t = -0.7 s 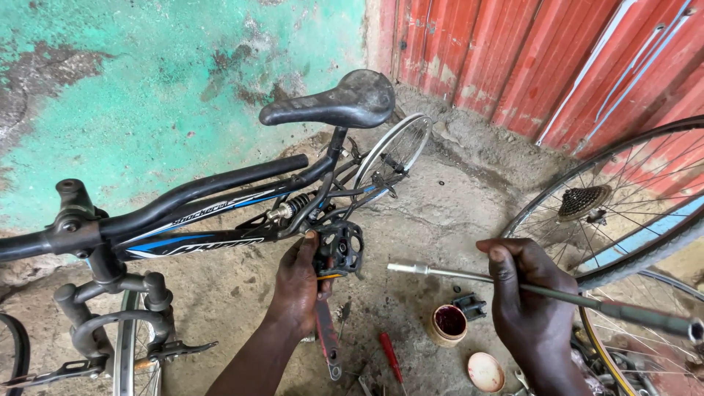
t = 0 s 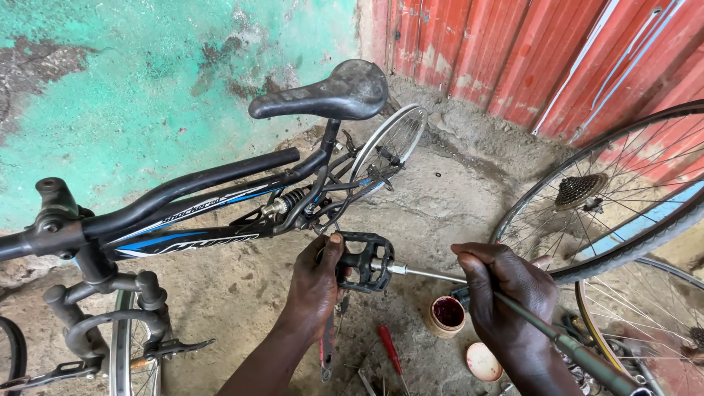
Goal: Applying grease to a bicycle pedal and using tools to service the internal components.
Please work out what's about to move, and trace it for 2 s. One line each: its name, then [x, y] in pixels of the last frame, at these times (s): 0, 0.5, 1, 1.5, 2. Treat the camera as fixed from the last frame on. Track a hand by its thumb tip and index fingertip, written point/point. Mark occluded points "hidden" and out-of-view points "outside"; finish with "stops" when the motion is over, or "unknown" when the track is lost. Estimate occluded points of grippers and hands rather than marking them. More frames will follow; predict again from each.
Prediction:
black bicycle pedal: [362, 262] [363, 267] [375, 258] [379, 254] [354, 235]
long metal socket wrench: [508, 301] [488, 306] [530, 291] [542, 281] [556, 252]
left hand: [337, 237]/[348, 256] [341, 240]/[349, 265] [350, 240]/[358, 252] [349, 234]/[350, 246] [324, 218]/[332, 224]
right hand: [464, 258]/[462, 253] [448, 280]/[450, 271] [492, 229]/[483, 231] [496, 224]/[482, 224] [560, 213]/[524, 211]

